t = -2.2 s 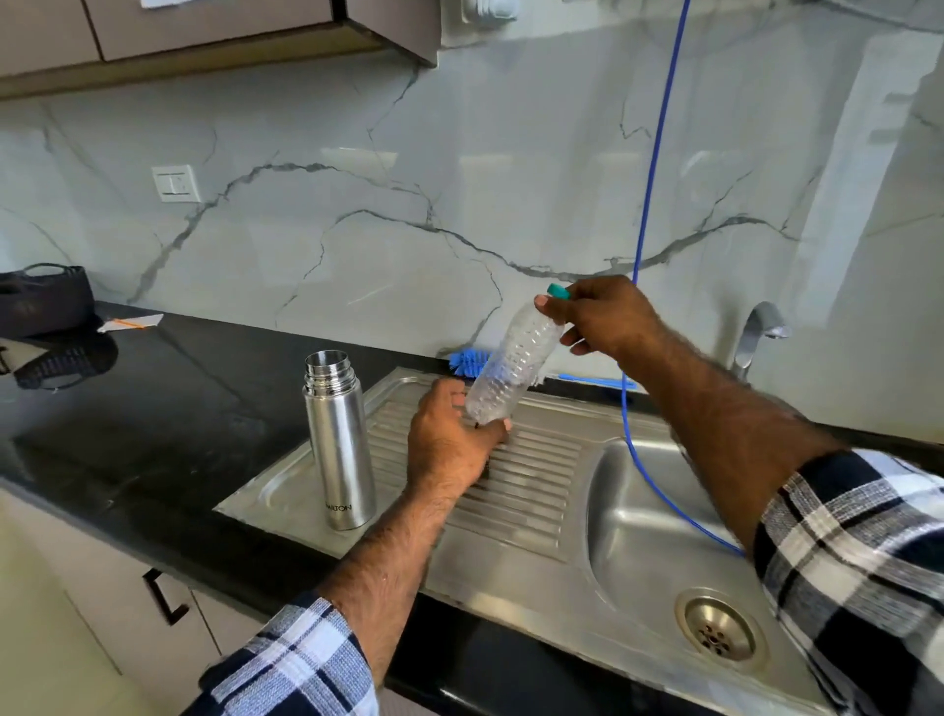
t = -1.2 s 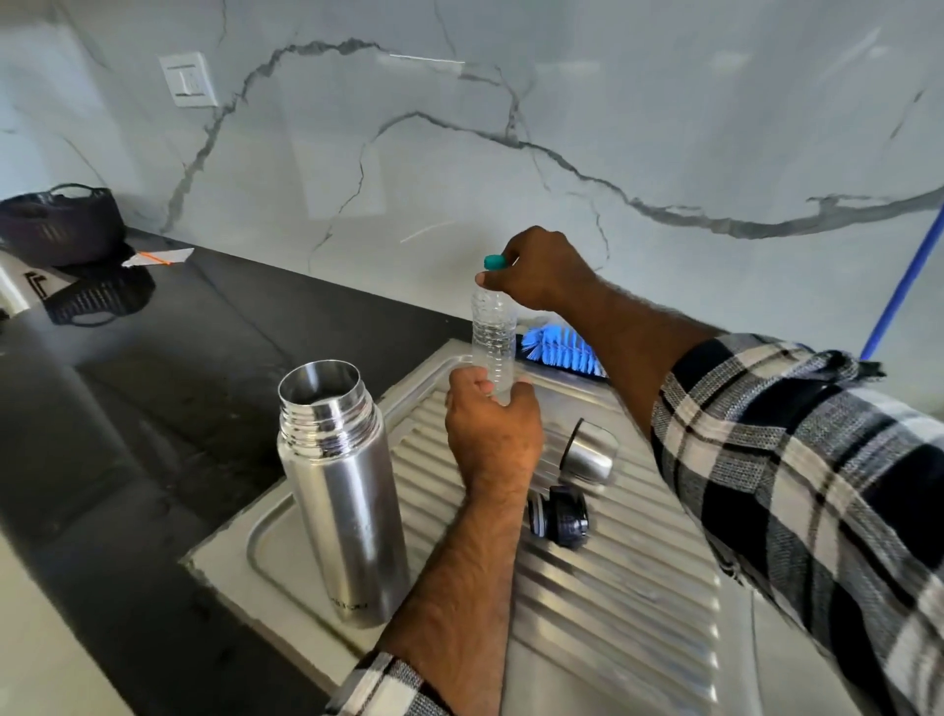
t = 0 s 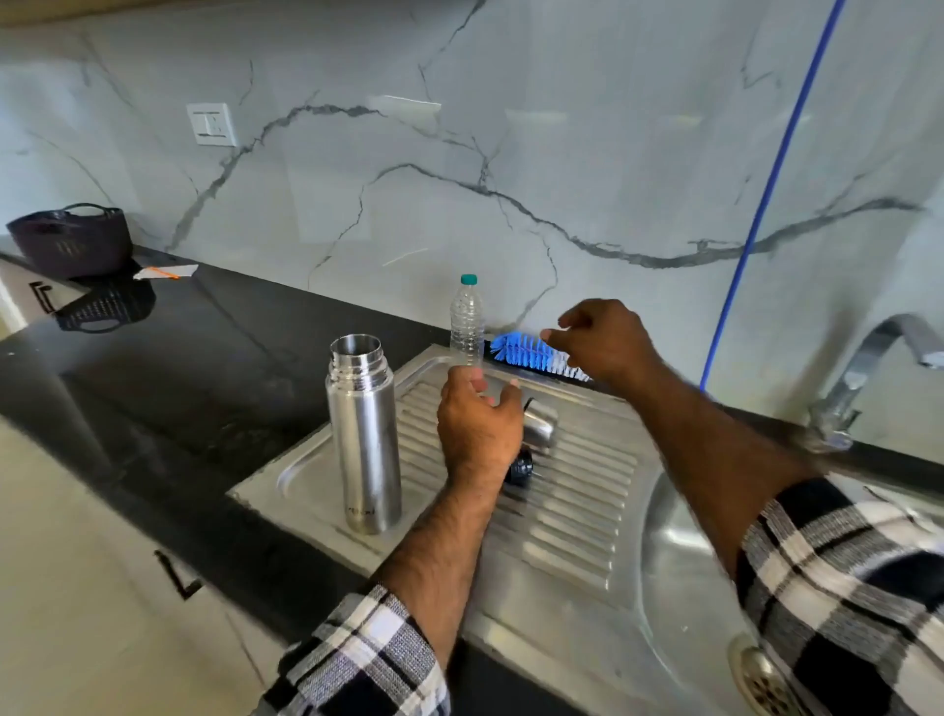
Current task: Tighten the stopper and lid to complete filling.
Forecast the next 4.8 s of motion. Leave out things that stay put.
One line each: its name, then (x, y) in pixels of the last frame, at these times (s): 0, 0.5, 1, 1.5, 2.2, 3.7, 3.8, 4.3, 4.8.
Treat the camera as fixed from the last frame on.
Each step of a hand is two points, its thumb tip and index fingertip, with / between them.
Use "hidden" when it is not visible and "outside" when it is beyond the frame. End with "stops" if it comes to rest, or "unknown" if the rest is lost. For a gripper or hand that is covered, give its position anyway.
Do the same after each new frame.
steel thermos flask: (366, 437) (366, 437) (368, 422) (551, 434) (836, 528) (786, 529) (784, 525) (786, 535) (794, 527)
black thermos stopper: (519, 468) (519, 468) (511, 451) (678, 348) (926, 408) (832, 419) (829, 420) (823, 413) (837, 416)
left hand: (514, 380)/(487, 375) (410, 478)/(359, 472) (409, 443)/(349, 424) (598, 458)/(538, 428) (903, 566)/(815, 512) (847, 554)/(771, 500) (846, 552)/(767, 498) (850, 562)/(779, 511) (853, 562)/(783, 521)
right hand: (543, 332)/(562, 331) (505, 476)/(510, 431) (499, 477)/(516, 425) (671, 371)/(689, 330) (936, 444)/(905, 379) (825, 431)/(811, 391) (861, 449)/(807, 392) (804, 420)/(849, 409) (824, 407)/(874, 415)

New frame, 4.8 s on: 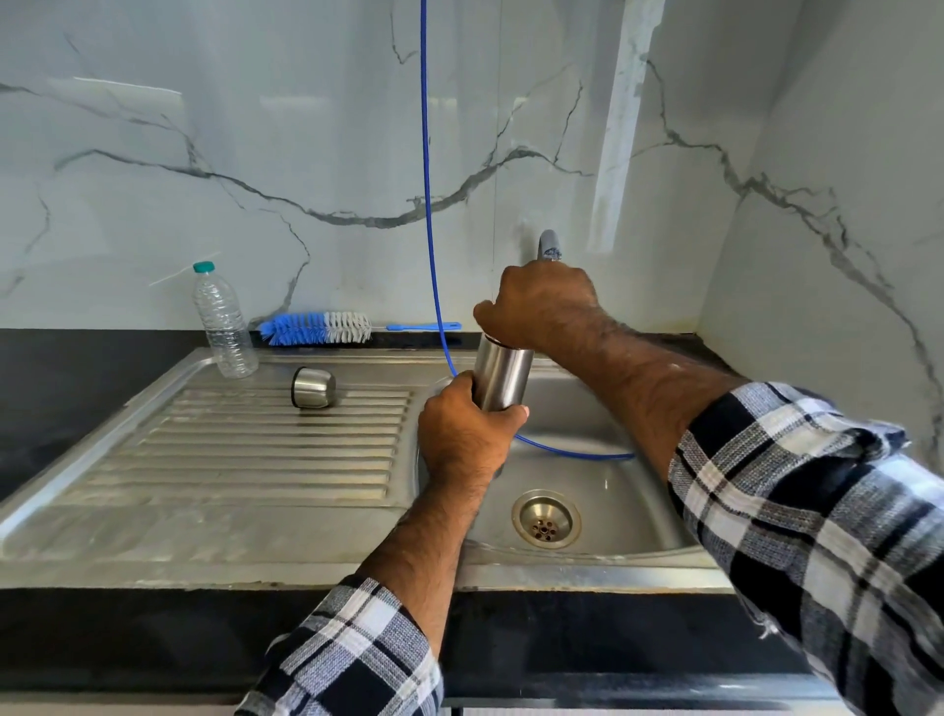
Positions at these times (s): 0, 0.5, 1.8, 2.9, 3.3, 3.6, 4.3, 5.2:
steel thermos flask: (496, 396) (499, 404) (508, 404) (397, 377) (219, 372) (194, 376) (325, 371) (424, 385)
black thermos stopper: (498, 307) (507, 308) (504, 306) (391, 279) (198, 265) (170, 276) (315, 269) (420, 280)
steel thermos cup lid: (314, 388) (314, 388) (314, 388) (314, 388) (314, 388) (313, 386) (392, 260) (508, 323)
left hand: (527, 403)/(487, 394) (532, 405)/(489, 390) (538, 408)/(503, 389) (431, 374)/(391, 371) (262, 365)/(215, 361) (229, 369)/(185, 358) (358, 370)/(319, 357) (456, 386)/(415, 368)
right hand: (482, 301)/(515, 300) (477, 319)/(502, 312) (477, 300)/(512, 308) (402, 220)/(424, 288) (288, 322)/(319, 358) (292, 409)/(306, 363) (386, 278)/(390, 242) (514, 349)/(502, 311)

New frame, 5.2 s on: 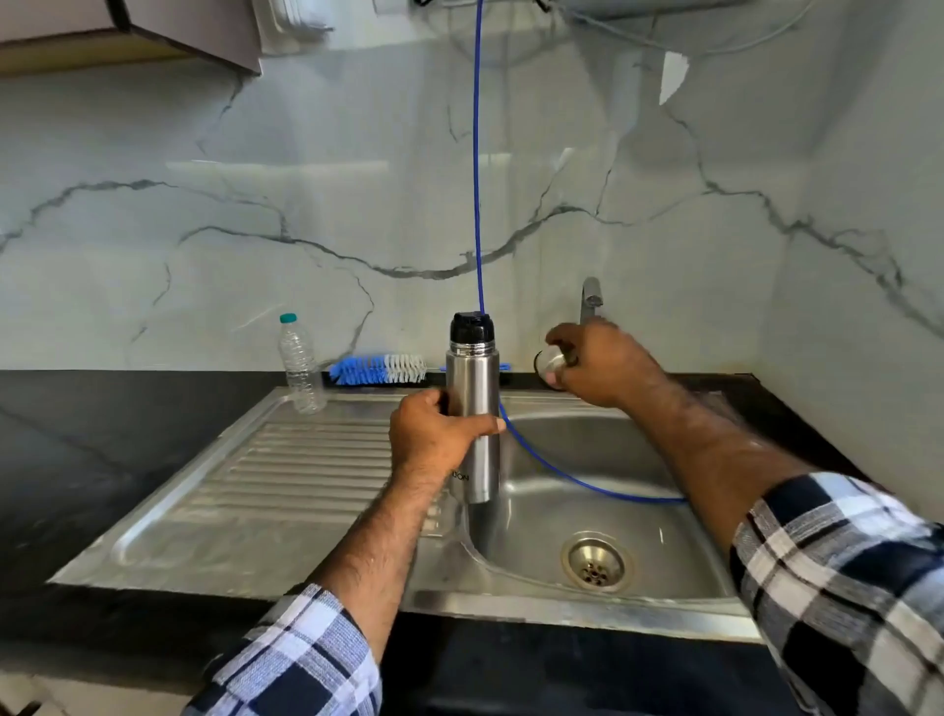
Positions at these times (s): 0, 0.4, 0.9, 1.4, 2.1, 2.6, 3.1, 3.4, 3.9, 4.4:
steel thermos flask: (475, 422) (508, 428) (542, 426) (538, 429) (527, 441) (520, 441) (540, 462) (530, 453) (529, 454) (464, 414)
black thermos stopper: (472, 328) (512, 335) hidden hidden hidden hidden hidden hidden hidden hidden
steel thermos cup lid: (553, 365) (527, 302) (550, 332) (545, 340) (535, 349) (521, 344) (540, 342) (528, 349) (524, 358) (464, 320)
left hand: (504, 424)/(467, 406) (543, 430)/(501, 413) (576, 431)/(531, 408) (570, 437)/(529, 410) (557, 448)/(518, 421) (548, 455)/(513, 422) (543, 469)/(549, 440) (569, 453)/(539, 423) (568, 450)/(531, 425) (509, 402)/(467, 393)
right hand: (558, 389)/(547, 354) (546, 316)/(517, 270) (519, 332)/(553, 306) (542, 324)/(540, 310) (517, 318)/(510, 319) (518, 352)/(500, 321) (510, 339)/(487, 325) (500, 348)/(496, 336) (493, 346)/(496, 340) (440, 327)/(475, 324)

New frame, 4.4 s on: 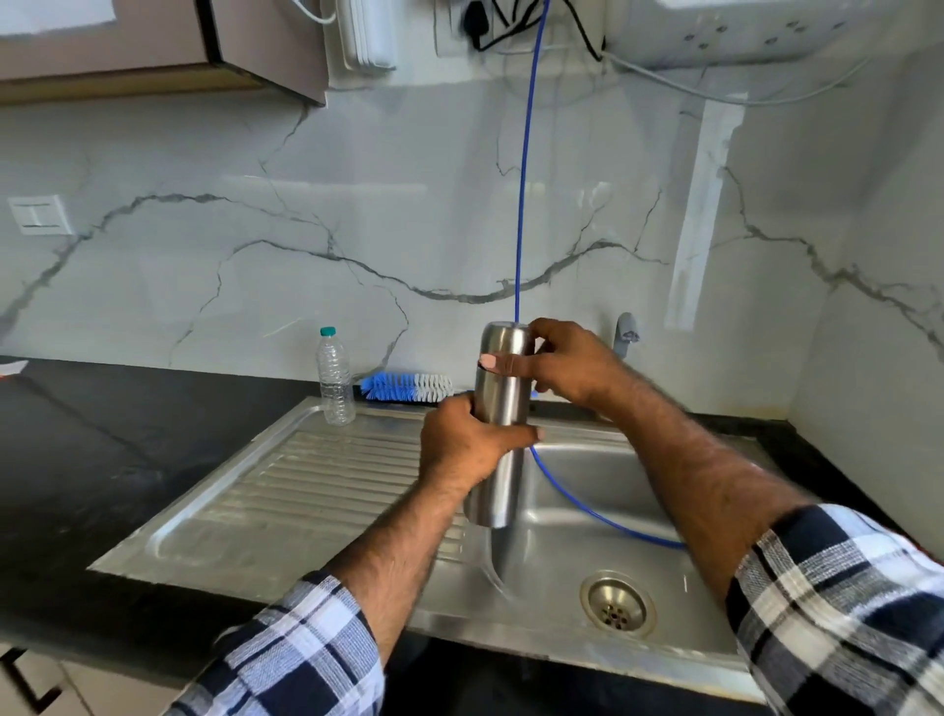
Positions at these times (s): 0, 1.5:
steel thermos flask: (499, 440) (399, 382)
steel thermos cup lid: (506, 348) (396, 325)
left hand: (544, 432)/(502, 419) (410, 378)/(390, 355)
right hand: (483, 354)/(515, 353) (383, 331)/(402, 313)

